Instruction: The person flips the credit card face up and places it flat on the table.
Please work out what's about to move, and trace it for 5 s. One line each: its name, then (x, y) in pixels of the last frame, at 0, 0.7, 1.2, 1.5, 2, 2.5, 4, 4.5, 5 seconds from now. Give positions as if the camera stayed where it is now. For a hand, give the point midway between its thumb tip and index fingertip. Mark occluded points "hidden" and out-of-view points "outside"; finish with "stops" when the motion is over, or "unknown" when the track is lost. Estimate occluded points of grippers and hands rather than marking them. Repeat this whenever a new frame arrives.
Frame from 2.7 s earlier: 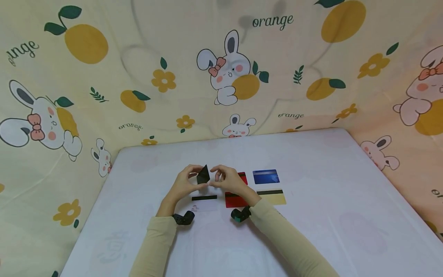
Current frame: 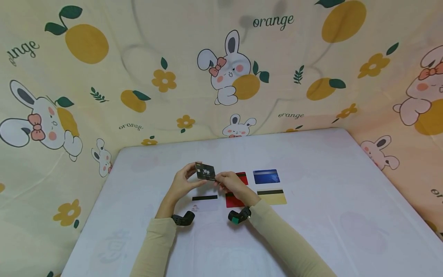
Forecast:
black VIP card: (206, 172) (208, 170) (208, 170) (206, 171) (205, 172) (205, 176) (205, 180) stops
left hand: (208, 172) (204, 173) (203, 175) (200, 175) (197, 175) (197, 176) (199, 182) stops

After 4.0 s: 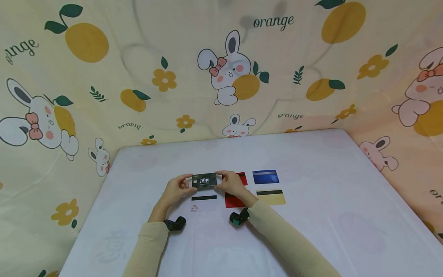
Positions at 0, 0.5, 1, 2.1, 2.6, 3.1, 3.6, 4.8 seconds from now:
left hand: (199, 182) (198, 183) (198, 184) (198, 184) (198, 184) (198, 185) (198, 185) (199, 197)
right hand: (219, 180) (219, 181) (219, 182) (218, 182) (219, 182) (219, 182) (218, 184) (221, 200)

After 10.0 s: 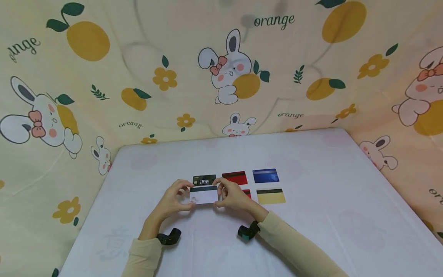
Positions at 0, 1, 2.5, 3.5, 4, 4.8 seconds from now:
left hand: (199, 195) (205, 196) (207, 193) (209, 192) (207, 190) (207, 189)

